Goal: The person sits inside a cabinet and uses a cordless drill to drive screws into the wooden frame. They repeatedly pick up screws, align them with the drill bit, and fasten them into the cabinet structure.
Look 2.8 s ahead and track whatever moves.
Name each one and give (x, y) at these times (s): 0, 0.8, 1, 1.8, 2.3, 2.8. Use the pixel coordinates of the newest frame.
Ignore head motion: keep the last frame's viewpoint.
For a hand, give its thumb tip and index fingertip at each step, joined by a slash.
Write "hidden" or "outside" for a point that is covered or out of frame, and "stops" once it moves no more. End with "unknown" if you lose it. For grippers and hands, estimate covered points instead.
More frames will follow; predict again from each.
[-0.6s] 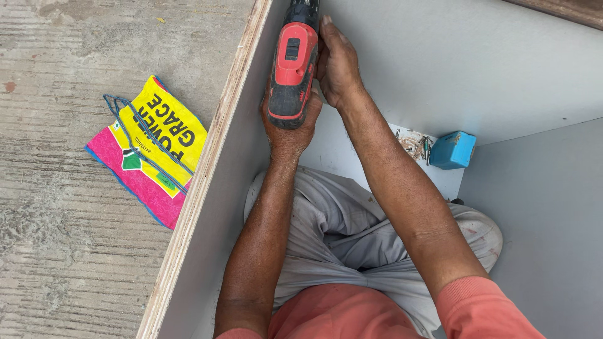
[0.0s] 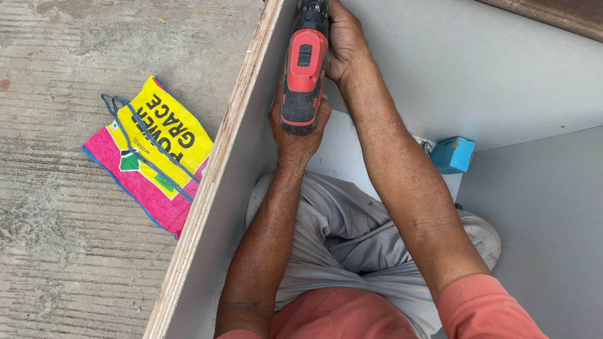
left hand: (325, 100)/(300, 68) (331, 101)/(298, 65) (329, 100)/(301, 67) (318, 93)/(305, 79) stops
right hand: outside/(307, 10) outside outside/(302, 1) outside/(295, 10) (309, 4)/(295, 8) (326, 50)/(305, 56)

